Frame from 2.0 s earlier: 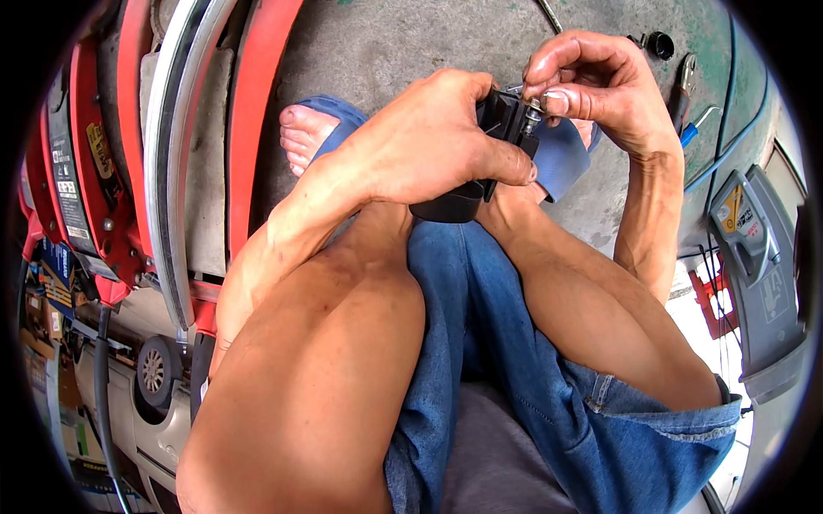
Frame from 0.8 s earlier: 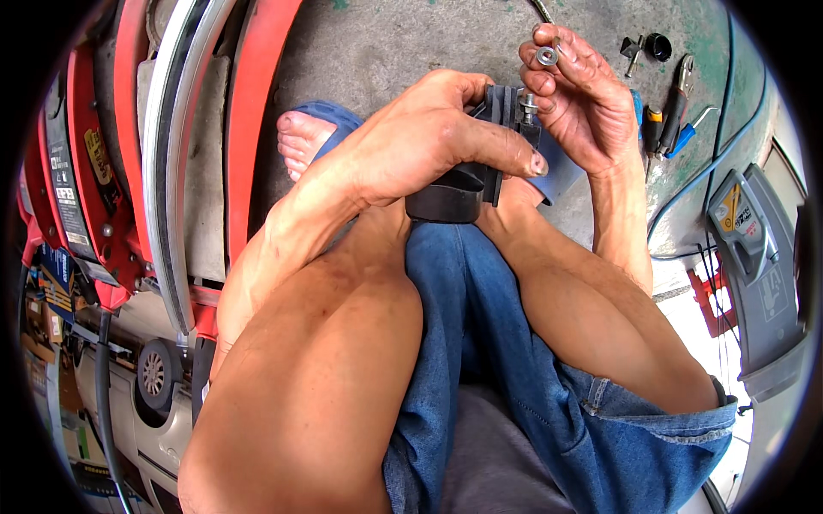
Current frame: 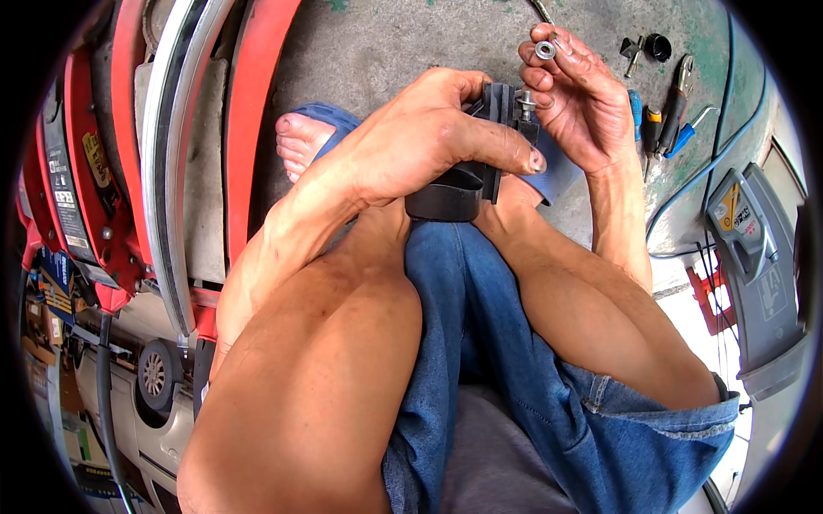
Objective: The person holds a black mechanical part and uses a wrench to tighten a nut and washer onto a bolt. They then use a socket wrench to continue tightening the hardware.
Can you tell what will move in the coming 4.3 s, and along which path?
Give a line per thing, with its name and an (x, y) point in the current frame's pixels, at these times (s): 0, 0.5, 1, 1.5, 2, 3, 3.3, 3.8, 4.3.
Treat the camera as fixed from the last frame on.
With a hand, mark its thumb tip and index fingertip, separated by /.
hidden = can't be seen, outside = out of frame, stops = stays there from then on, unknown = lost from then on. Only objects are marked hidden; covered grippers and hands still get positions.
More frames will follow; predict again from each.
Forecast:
black plastic clamp part with bolt: (486, 148) (487, 147) (488, 146) (479, 143) (453, 132) (450, 108) (458, 109) (458, 115) (472, 126)
small silver flange nut: (545, 50) (540, 52) (534, 53) (529, 55) (506, 49) stops
left hand: (525, 163)/(513, 146) (525, 160)/(511, 143) (527, 161)/(514, 140) (527, 166)/(512, 137) (495, 153)/(479, 126) (495, 123)/(467, 101) (502, 126)/(473, 104) (502, 131)/(467, 104) (500, 156)/(469, 119)

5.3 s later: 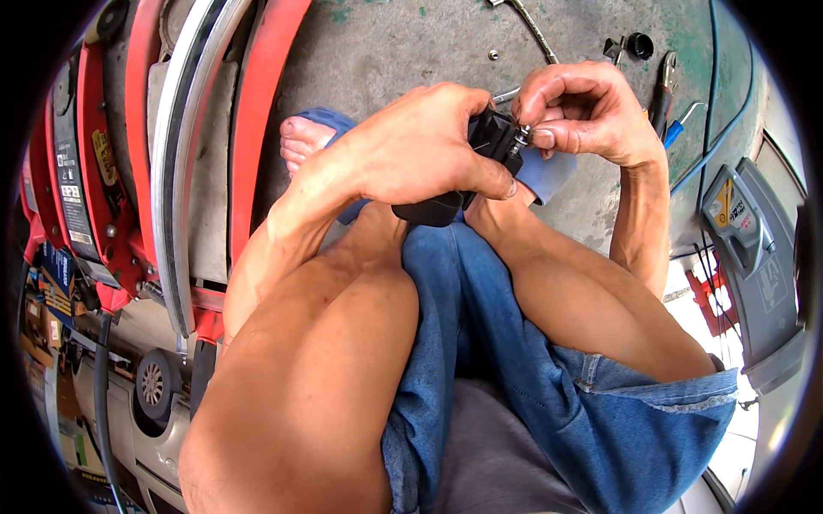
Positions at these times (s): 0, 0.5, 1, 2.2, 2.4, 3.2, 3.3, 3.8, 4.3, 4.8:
left hand: (494, 189)/(478, 156) (491, 182)/(470, 145) (491, 187)/(472, 146) (483, 177)/(462, 136) (485, 182)/(465, 144) (487, 187)/(467, 141) (486, 186)/(464, 140) (492, 188)/(474, 146) (496, 187)/(478, 147) (497, 182)/(474, 135)

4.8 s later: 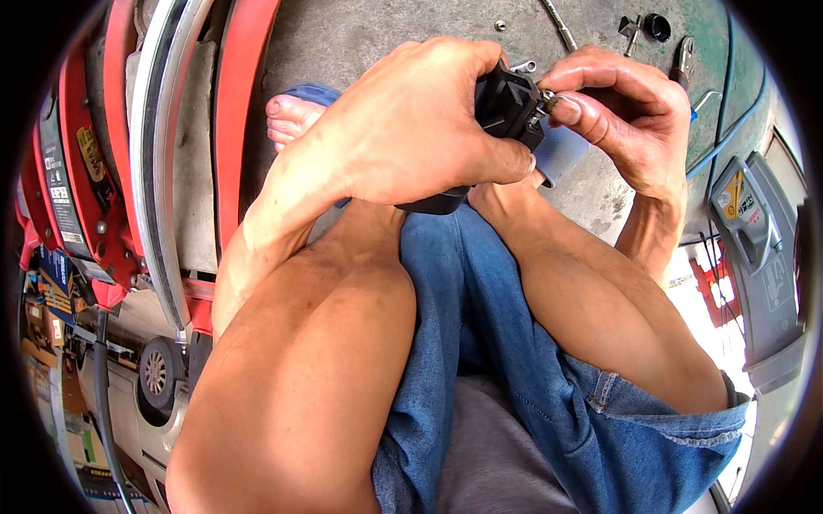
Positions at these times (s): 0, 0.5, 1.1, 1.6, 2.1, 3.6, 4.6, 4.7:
black plastic clamp part with bolt: (503, 114) (509, 105) (507, 110) (509, 112) (515, 121) (510, 110) (508, 95) (506, 93)
small silver nut: (548, 96) (556, 95) (555, 106) (557, 106) (561, 114) (556, 97) (553, 82) (551, 80)
left hand: (507, 164)/(479, 110) (500, 141)/(481, 76) (498, 149)/(488, 81) (500, 157)/(489, 86) (511, 172)/(498, 101) (501, 153)/(482, 88) (503, 138)/(479, 69) (504, 136)/(477, 70)
right hand: (556, 113)/(549, 83) (556, 121)/(557, 77) (555, 137)/(555, 89) (560, 129)/(554, 88) (567, 141)/(559, 98) (559, 132)/(561, 78) (556, 115)/(558, 50) (551, 113)/(553, 48)

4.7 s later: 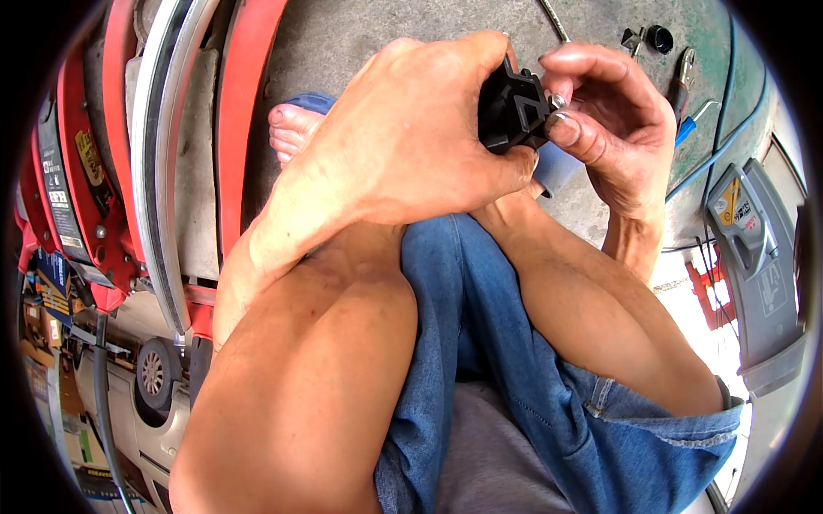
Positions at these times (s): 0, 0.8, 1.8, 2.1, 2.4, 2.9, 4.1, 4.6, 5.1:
black plastic clamp part with bolt: (512, 112) (507, 103) (487, 121) (479, 136) (481, 135) (482, 96) (490, 112) (493, 132) (478, 105)
small silver nut: (557, 102) (554, 90) (541, 85) (531, 84) (532, 78) (517, 84) hidden hidden hidden
L-shaped metal socket wrench: (553, 18) (553, 18) (553, 18) (553, 18) (554, 17) (576, 13) (622, 60) (609, 86) (601, 71)
left hand: (508, 154)/(485, 87) (514, 141)/(478, 91) (520, 163)/(502, 113) (536, 165)/(521, 131) (531, 161)/(511, 131) (482, 121)/(458, 66) (487, 149)/(461, 92) (485, 170)/(465, 119) (474, 132)/(454, 83)
right hand: (556, 135)/(560, 68) (564, 110)/(553, 65) (568, 83)/(542, 69) (561, 64)/(537, 58) (562, 19)/(560, 8) (570, 4)/outside unknown

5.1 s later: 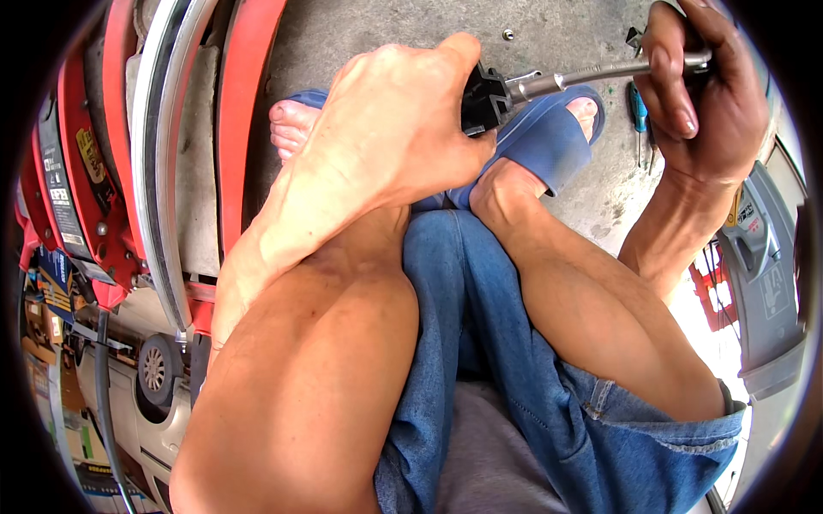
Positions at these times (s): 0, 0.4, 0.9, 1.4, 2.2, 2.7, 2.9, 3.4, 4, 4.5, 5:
black plastic clamp part with bolt: (482, 104) (493, 110) (486, 111) (489, 124) (477, 113) (463, 116) (467, 119) (467, 120) (477, 110) stops
L-shaped metal socket wrench: (607, 72) (622, 52) (611, 60) (615, 86) (603, 50) (604, 54) (672, 67) (651, 51) (617, 39) (620, 49) (613, 69)
left hand: (478, 131)/(457, 81) (489, 145)/(464, 90) (483, 149)/(460, 92) (485, 155)/(465, 99) (483, 147)/(460, 97) (476, 144)/(452, 99) (481, 148)/(454, 105) (479, 148)/(455, 101) (489, 144)/(457, 99) (487, 148)/(459, 101) (480, 140)/(457, 94)

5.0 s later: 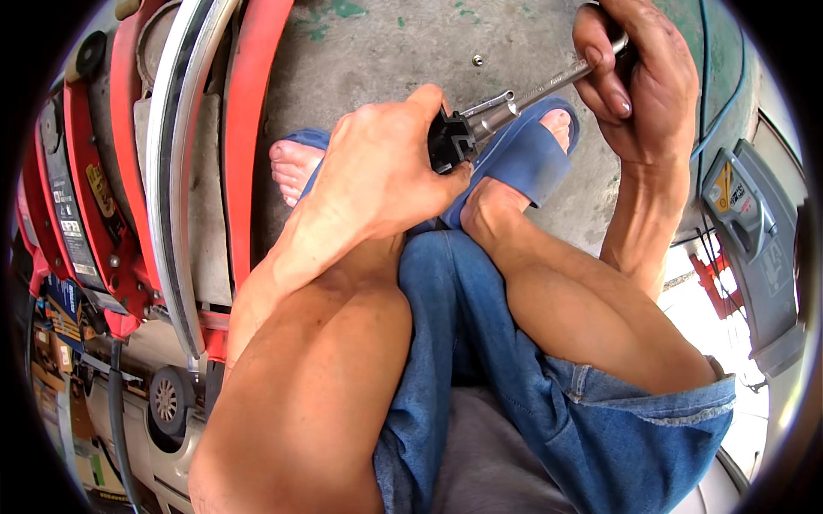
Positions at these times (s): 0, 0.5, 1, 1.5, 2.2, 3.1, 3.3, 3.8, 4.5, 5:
black plastic clamp part with bolt: (450, 143) (441, 148) (433, 137) (387, 107) (374, 90) (371, 92) (373, 92) (374, 95) (390, 97) (389, 92)
small silver nut: hidden (483, 120) (472, 102) (410, 72) (402, 65) (402, 69) (403, 70) (402, 76) (413, 88) (412, 86)
L-shaped metal socket wrench: (556, 82) (595, 42) outside (600, 43) (600, 43) (600, 43) (600, 43) (600, 43) (600, 43) hidden
small silver combination wrench: (485, 105) (485, 105) (485, 105) (466, 113) (445, 72) (436, 82) (436, 81) (435, 87) (438, 95) (437, 95)
left hand: (455, 164)/(430, 125) (476, 175)/(454, 141) (484, 160)/(455, 136) (415, 114)/(392, 99) (403, 100)/(368, 83) (403, 107)/(381, 91) (408, 111)/(384, 94) (405, 115)/(381, 99) (409, 122)/(376, 101) (408, 116)/(374, 93)
right hand: outside outside outside (455, 136)/(448, 123) (458, 94)/(461, 79) (449, 100)/(448, 83) (447, 97)/(448, 82) (447, 101)/(453, 91) (446, 103)/(457, 99) (443, 97)/(455, 91)

